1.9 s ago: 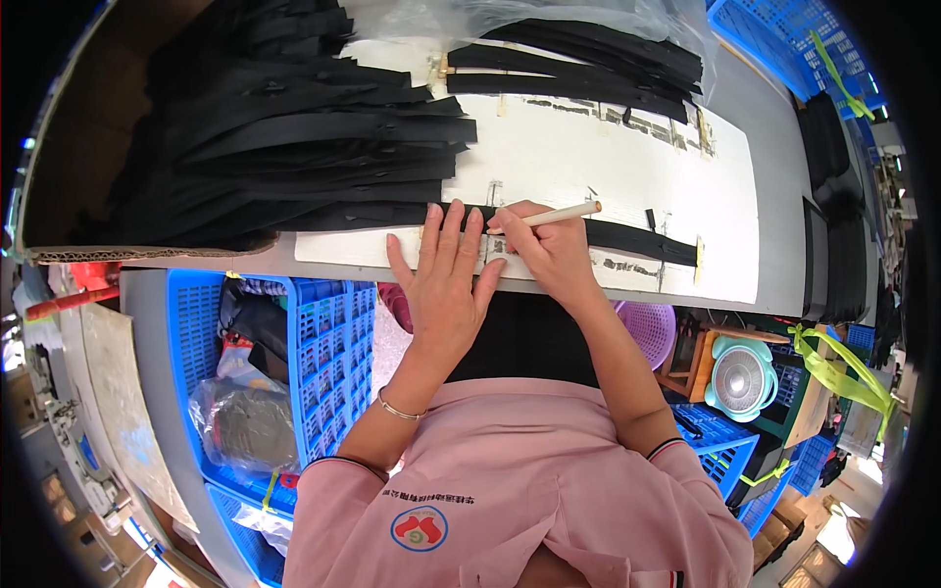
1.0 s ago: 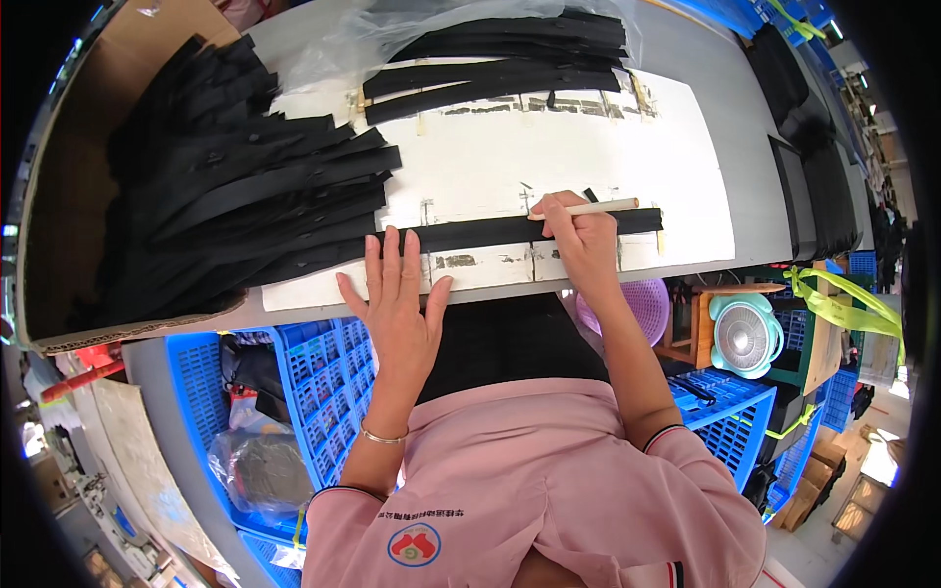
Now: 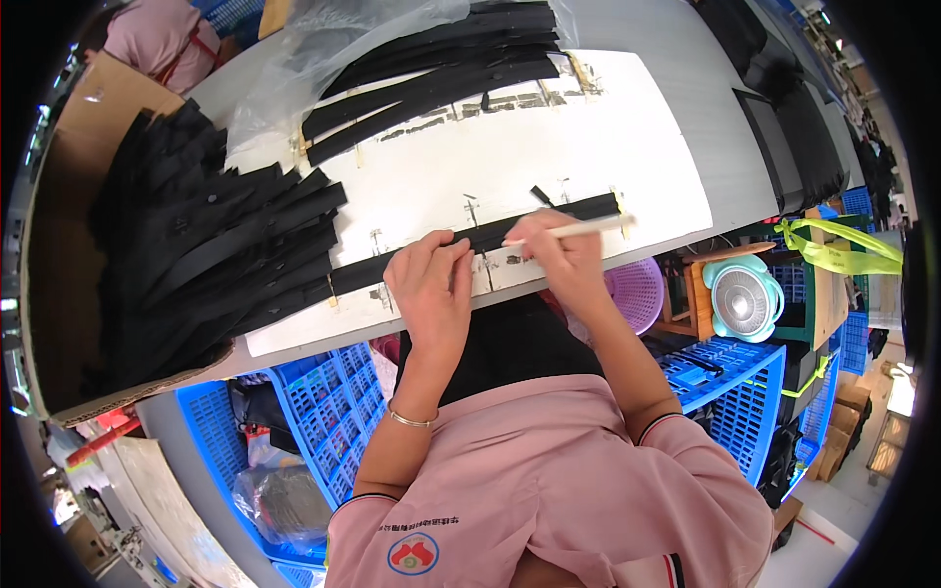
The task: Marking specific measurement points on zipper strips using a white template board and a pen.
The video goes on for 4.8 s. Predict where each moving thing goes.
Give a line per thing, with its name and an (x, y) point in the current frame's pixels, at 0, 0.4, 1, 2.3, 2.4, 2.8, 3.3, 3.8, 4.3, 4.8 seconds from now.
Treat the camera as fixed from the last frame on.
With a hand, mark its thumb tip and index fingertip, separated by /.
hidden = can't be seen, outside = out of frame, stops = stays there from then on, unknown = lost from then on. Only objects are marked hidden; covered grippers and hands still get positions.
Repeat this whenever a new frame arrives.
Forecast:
white marking pen: (569, 231) (602, 271) (594, 274) (611, 212) (610, 214) (614, 215) (618, 214) (647, 207) (641, 204) (613, 258)
black zipper strip: (476, 238) (476, 238) (476, 238) (476, 238) (476, 238) (476, 238) (471, 244) (454, 168) stops
black zipper strip: hidden hidden hidden hidden hidden hidden hidden hidden (231, 314) (389, 256)
left hand: (467, 258)/(462, 248) (460, 260)/(458, 250) (554, 233)/(554, 217) (555, 234)/(555, 218) (554, 234)/(556, 219) (554, 236)/(557, 220) (555, 236)/(559, 213) (518, 188)/(507, 149) (319, 283)/(310, 268) (514, 257)/(513, 231)
right hand: (527, 227)/(512, 241) (587, 240)/(596, 211) (584, 245)/(592, 220) (576, 204)/(569, 209) (576, 205)/(570, 210) (578, 215)/(574, 225) (587, 212)/(579, 225) (614, 192)/(598, 209) (607, 191)/(591, 205) (573, 225)/(573, 201)

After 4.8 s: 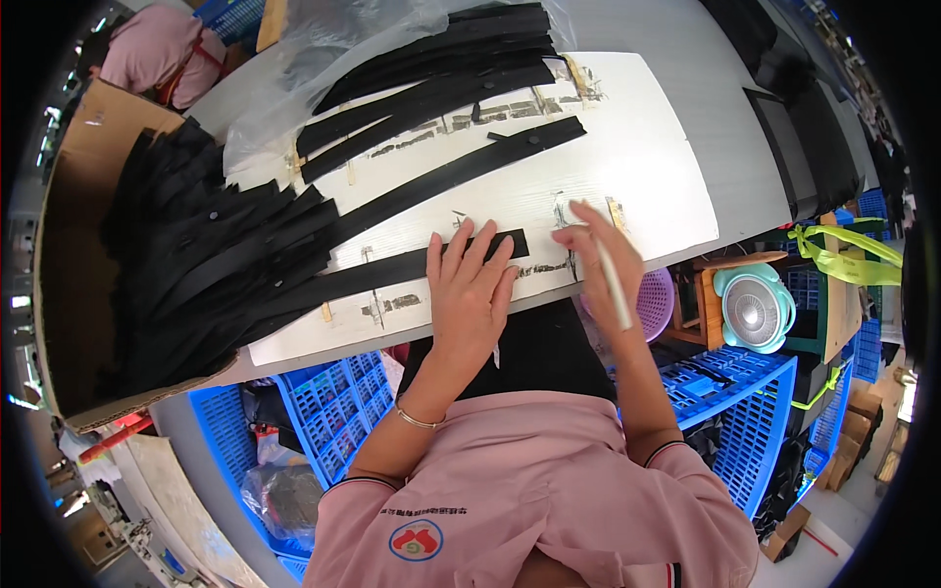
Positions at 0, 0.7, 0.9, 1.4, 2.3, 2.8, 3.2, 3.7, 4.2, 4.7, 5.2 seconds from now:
white marking pen: (609, 273) (627, 290) (632, 285) (515, 279) (435, 265) (480, 262) (537, 238) (530, 243) (527, 249) (630, 215) (611, 217)
black zipper strip: (379, 273) (474, 259) (477, 258) (467, 259) stops
left hand: (508, 272)/(506, 245) (428, 316)/(394, 275) (408, 319)/(361, 284) (417, 315)/(365, 279) (419, 316)/(367, 280) (415, 316)/(367, 283) (412, 319)/(364, 284) (461, 281)/(457, 263) (463, 276)/(458, 265) (455, 275)/(453, 263) (552, 247)/(549, 234)
right hand: (567, 239)/(567, 215) (609, 262)/(618, 235) (617, 257)/(622, 233) (468, 265)/(454, 247) (395, 274)/(396, 277) (426, 275)/(426, 285) (493, 232)/(490, 242) (486, 237)/(484, 245) (487, 248)/(490, 259) (595, 204)/(582, 220) (575, 209)/(567, 221)

